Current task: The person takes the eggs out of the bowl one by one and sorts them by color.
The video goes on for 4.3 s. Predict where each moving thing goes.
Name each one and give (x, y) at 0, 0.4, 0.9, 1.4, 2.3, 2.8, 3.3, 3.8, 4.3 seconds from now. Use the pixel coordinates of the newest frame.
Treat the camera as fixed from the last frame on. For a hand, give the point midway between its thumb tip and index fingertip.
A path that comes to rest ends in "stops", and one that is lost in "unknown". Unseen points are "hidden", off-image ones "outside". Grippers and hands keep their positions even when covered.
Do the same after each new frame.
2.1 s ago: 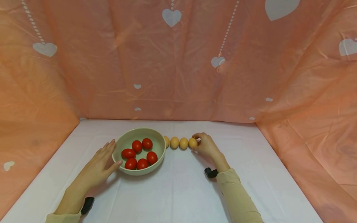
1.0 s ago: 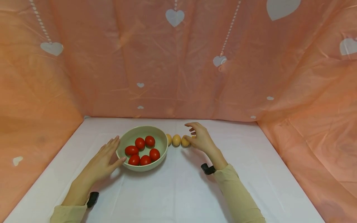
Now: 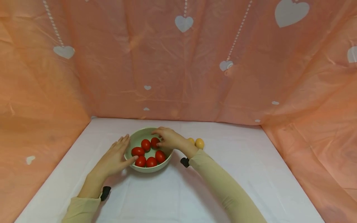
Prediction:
red egg: (155, 143) (155, 143) (154, 144) (154, 143) (167, 134) (181, 141) (182, 154) (179, 158) (179, 158)
right hand: (152, 140) (150, 143) (151, 144) (151, 144) (164, 136) (180, 143) (179, 155) (176, 160) (177, 160)

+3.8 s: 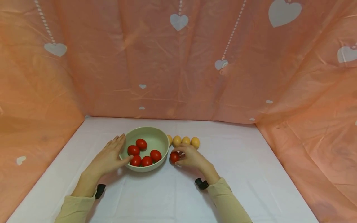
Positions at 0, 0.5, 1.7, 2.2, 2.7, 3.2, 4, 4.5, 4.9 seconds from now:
red egg: (156, 155) (156, 155) (156, 155) (156, 155) (156, 155) (155, 155) (154, 154) (152, 150) (154, 145)
right hand: (172, 159) (172, 159) (171, 154) (160, 144) (152, 149) (149, 156) (149, 156) (147, 152) (150, 145)

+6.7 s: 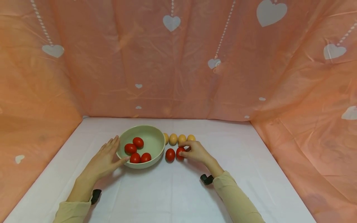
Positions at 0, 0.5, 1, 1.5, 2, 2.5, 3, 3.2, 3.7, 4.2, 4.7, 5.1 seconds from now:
right hand: (177, 150) (175, 152) (175, 151) (175, 146) (159, 136) (142, 141) (136, 142) (135, 142) (134, 144) (136, 147) (136, 146) (137, 143)

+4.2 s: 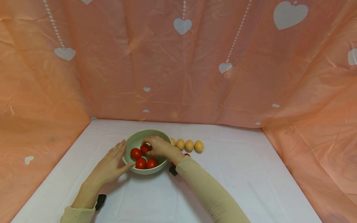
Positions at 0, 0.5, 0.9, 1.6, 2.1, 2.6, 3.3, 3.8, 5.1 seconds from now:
red egg: (145, 149) (145, 149) (147, 146) (158, 142) (176, 143) (190, 149) (198, 156) (197, 160) (195, 160)
right hand: (142, 151) (142, 150) (143, 147) (155, 144) (173, 145) (187, 150) (194, 158) (193, 162) (186, 149)

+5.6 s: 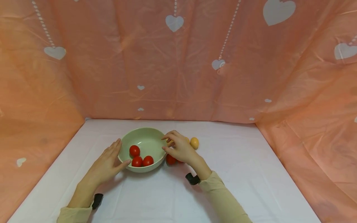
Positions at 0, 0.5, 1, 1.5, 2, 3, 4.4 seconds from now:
red egg: (134, 151) (134, 151) (134, 151) (133, 151) (134, 151) (142, 146) (169, 140)
right hand: (160, 144) (140, 148) (132, 147) (128, 150) (128, 150) (137, 145) (165, 139)

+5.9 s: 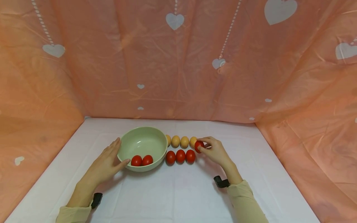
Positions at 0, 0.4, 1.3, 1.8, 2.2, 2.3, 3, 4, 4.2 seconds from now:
red egg: (199, 147) (200, 154) stops
right hand: (196, 145) (197, 151) (195, 153) (195, 147) (185, 141) (183, 141) (158, 141) (143, 158) (142, 160)

